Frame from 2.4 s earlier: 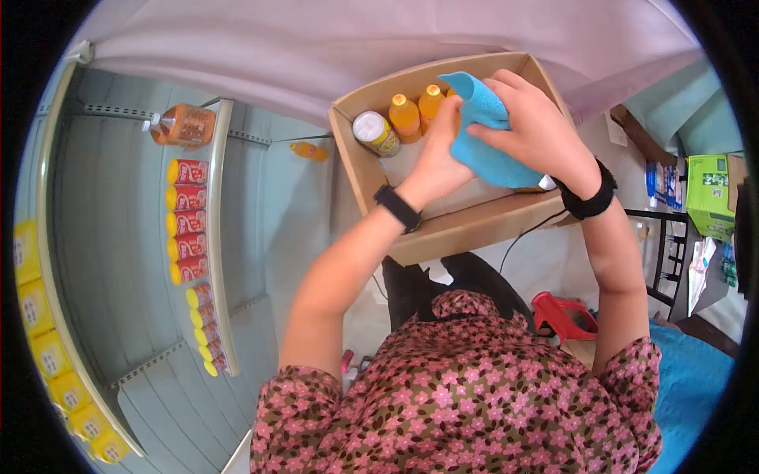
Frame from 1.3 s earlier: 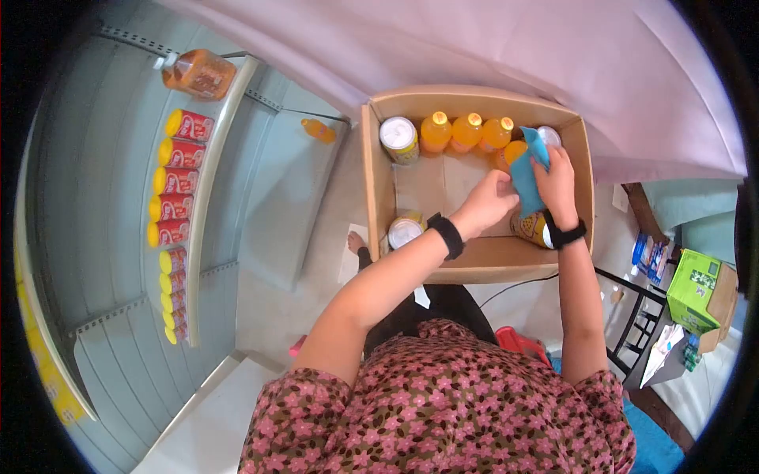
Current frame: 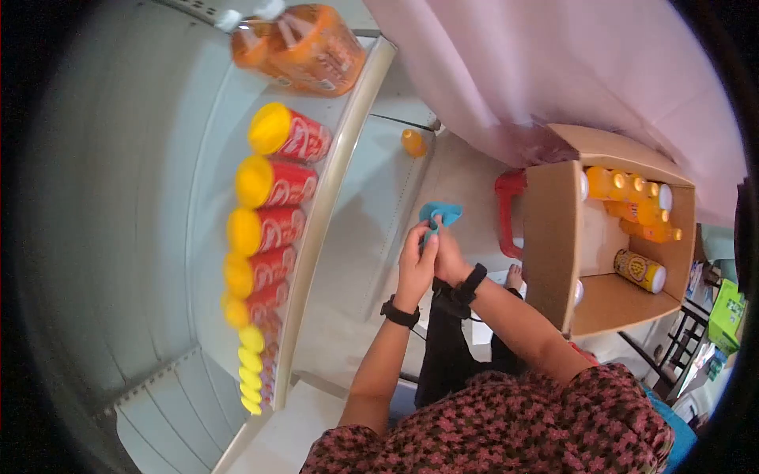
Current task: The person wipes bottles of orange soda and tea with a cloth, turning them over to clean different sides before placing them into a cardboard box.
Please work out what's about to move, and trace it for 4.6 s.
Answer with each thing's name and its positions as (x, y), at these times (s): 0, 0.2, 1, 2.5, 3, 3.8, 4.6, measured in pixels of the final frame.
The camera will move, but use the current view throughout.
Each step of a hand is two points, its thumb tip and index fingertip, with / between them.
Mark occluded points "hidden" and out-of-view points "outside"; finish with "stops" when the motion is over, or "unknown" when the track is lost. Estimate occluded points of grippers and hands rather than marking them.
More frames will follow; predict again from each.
blue cloth: (439, 217) (439, 170) (408, 155) (592, 439) (608, 427) (576, 423) (597, 423)
orange soda bottle: (414, 143) (414, 143) hidden (517, 369) (551, 335) (517, 351) (536, 334)
left hand: (432, 237)/(430, 228) (413, 182)/(420, 177) (396, 172)/(403, 171) (552, 450)/(545, 398) (586, 403)/(565, 392) (535, 436)/(551, 381) (559, 418)/(564, 371)
right hand: (438, 213)/(422, 222) (437, 169)/(424, 176) (412, 159)/(409, 153) (624, 431)/(589, 414) (592, 440)/(636, 391) (566, 444)/(578, 387) (584, 439)/(625, 378)

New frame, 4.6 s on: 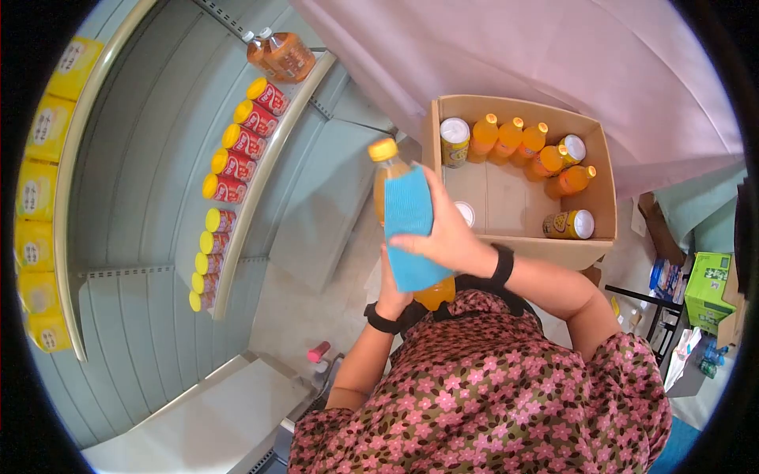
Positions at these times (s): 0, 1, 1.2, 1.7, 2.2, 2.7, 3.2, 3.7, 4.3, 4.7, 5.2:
blue cloth: (412, 225) (401, 221) (388, 236) (422, 254) (432, 271) (444, 264) (458, 250) (438, 249) (451, 241) (456, 242) (445, 211)
orange soda bottle: (403, 219) (419, 255) (383, 233) (378, 213) (379, 262) (359, 239) (364, 234) (353, 233) (365, 213) (399, 248) (416, 274)
left hand: (388, 242)/(407, 222) (389, 247)/(404, 229) (370, 244)/(390, 224) (359, 226)/(371, 200) (310, 248)/(335, 208) (281, 249)/(294, 207) (278, 239)/(300, 207) (304, 243)/(300, 199) (285, 213)/(304, 192) (400, 277)/(368, 225) (455, 311)/(420, 257)
right hand: (397, 238)/(416, 166) (381, 211)/(375, 174) (383, 249)/(390, 188) (413, 268)/(415, 229) (428, 269)/(408, 272) (443, 211)/(414, 220) (450, 201)/(425, 196) (430, 204)/(419, 205) (457, 204)/(435, 192) (470, 188)/(426, 194) (446, 199)/(430, 202)

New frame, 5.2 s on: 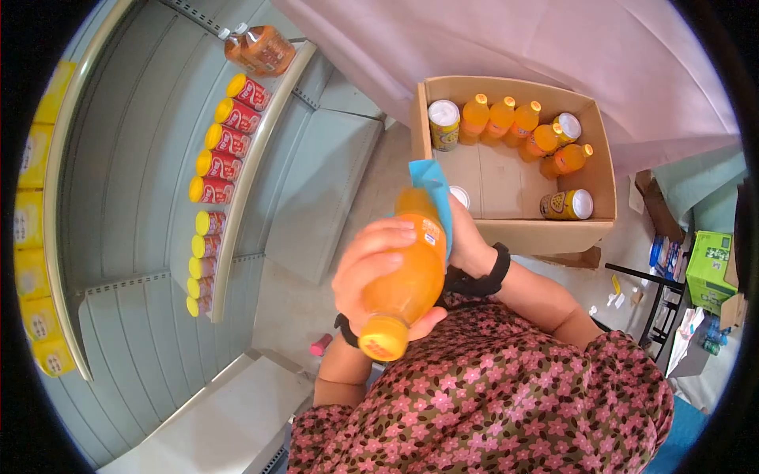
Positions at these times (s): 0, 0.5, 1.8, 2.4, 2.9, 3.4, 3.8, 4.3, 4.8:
blue cloth: (435, 199) (522, 237) (577, 190) (559, 194) (410, 231) (291, 233) (271, 243) (274, 224) (276, 90)
orange soda bottle: (406, 270) (459, 222) (556, 177) stops
left hand: (448, 310)/(404, 257) (488, 240)/(465, 188) (508, 239)/(500, 213) (503, 242)/(492, 214) (407, 248)/(407, 228) (280, 235)/(291, 222) (243, 245)/(252, 236) (247, 216)/(262, 211) (264, 202)/(274, 205)
right hand: (435, 187)/(418, 191) (513, 221)/(518, 181) (569, 172)/(578, 159) (546, 173)/(550, 155) (429, 209)/(422, 199) (304, 224)/(289, 215) (281, 220)/(272, 208) (268, 199)/(270, 197) (298, 63)/(280, 65)

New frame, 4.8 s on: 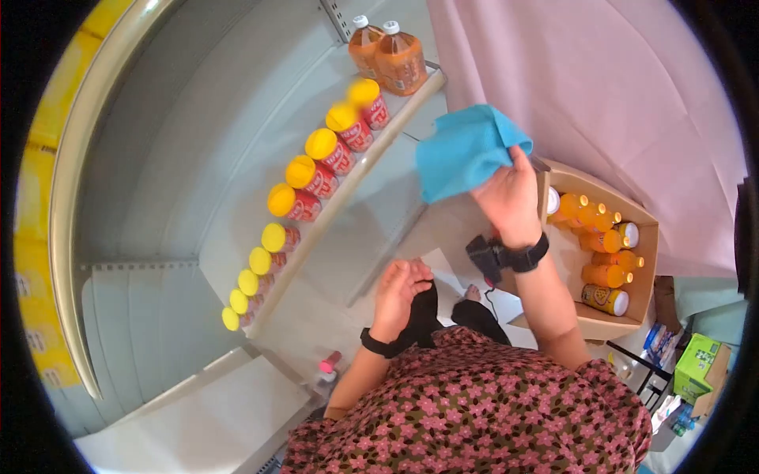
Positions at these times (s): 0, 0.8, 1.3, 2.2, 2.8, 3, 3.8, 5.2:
blue cloth: (468, 150) (383, 43) (384, 27) (617, 333) (602, 324) (582, 315) (571, 323) (591, 298)
large tea bottle with white cap: (401, 62) (395, 71) (396, 63) (540, 337) (520, 331) (517, 310) (512, 296) (524, 299)
left hand: (403, 263)/(412, 269) (378, 85)/(399, 91) (416, 112)/(373, 81) (550, 363)/(561, 306) (552, 374)/(549, 310) (554, 360)/(539, 298) (552, 354)/(528, 292) (546, 340)/(535, 293)
right hand: (509, 138)/(482, 125) (383, 36)/(383, 22) (393, 33)/(391, 14) (612, 342)/(617, 312) (611, 331)/(621, 282) (564, 342)/(597, 283) (552, 347)/(590, 294) (594, 298)/(587, 264)

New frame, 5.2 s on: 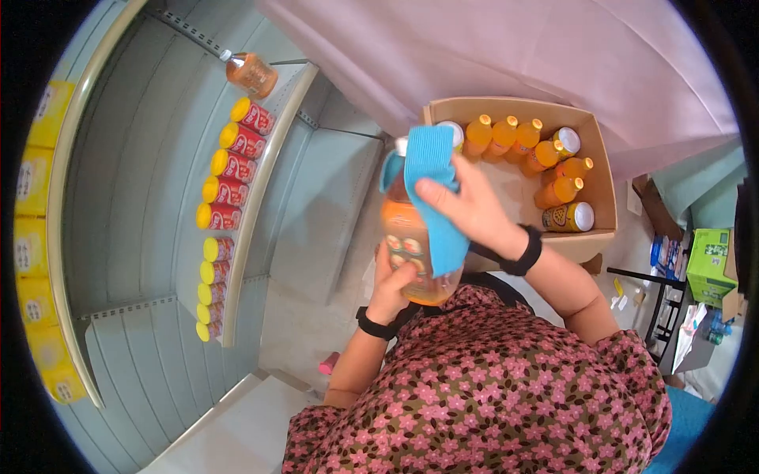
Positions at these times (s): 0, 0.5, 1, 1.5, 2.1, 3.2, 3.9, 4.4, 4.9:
blue cloth: (433, 196) (428, 204) (417, 213) (420, 238) (444, 241) (320, 180) (286, 221) (524, 253) (543, 199)
large tea bottle with white cap: (417, 235) (410, 248) (411, 247) (361, 208) (379, 205) (334, 233) (292, 259) (490, 267) (532, 214)
left hand: (411, 263)/(404, 220) (369, 271)/(402, 234) (404, 260)/(401, 223) (345, 242)/(369, 205) (408, 239)/(386, 205) (370, 245)/(310, 226) (351, 276)/(307, 249) (482, 292)/(464, 250) (519, 256)/(507, 207)
right hand: (419, 190)/(419, 161) (428, 228)/(420, 162) (405, 226)/(406, 177) (401, 268)/(427, 193) (458, 210)/(426, 209) (320, 214)/(335, 180) (289, 259)/(302, 221) (507, 265)/(525, 251) (549, 213)/(549, 189)

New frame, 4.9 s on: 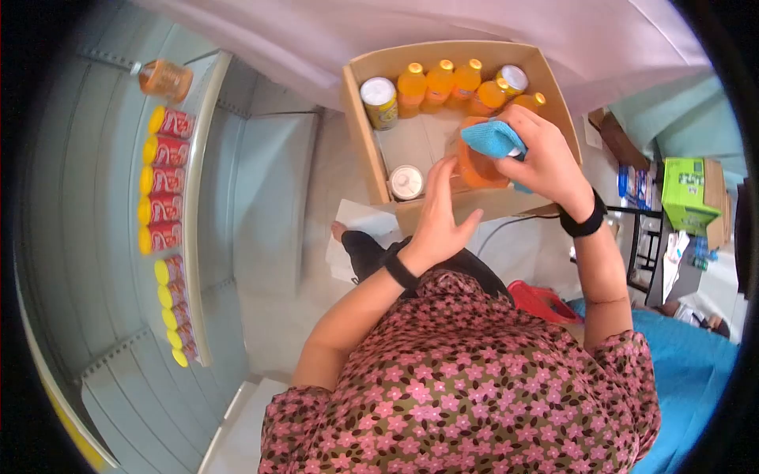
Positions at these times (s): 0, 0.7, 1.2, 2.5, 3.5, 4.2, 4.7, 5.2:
blue cloth: (493, 140) (397, 133) (428, 127) (474, 115) (336, 221) (136, 71) (142, 82) (105, 87)
large tea bottle with white cap: (483, 160) (392, 132) (418, 130) (469, 130) (461, 121) stops
large tea bottle with white cap: (165, 79) (165, 79) (165, 79) (165, 79) (165, 79) (165, 79) (162, 88) (135, 90)
left hand: (477, 211)/(452, 156) (415, 171)/(411, 154) (403, 208)/(406, 194) (405, 220)/(406, 209) (301, 193)/(300, 188) (111, 116)/(127, 102) (118, 122)/(135, 112) (116, 126)/(122, 121)
right hand: (504, 156)/(499, 127) (411, 137)/(389, 121) (439, 133)/(422, 115) (483, 119)/(484, 106) (355, 180)/(330, 182) (141, 44)/(135, 52) (136, 79)/(128, 77) (109, 74)/(96, 80)

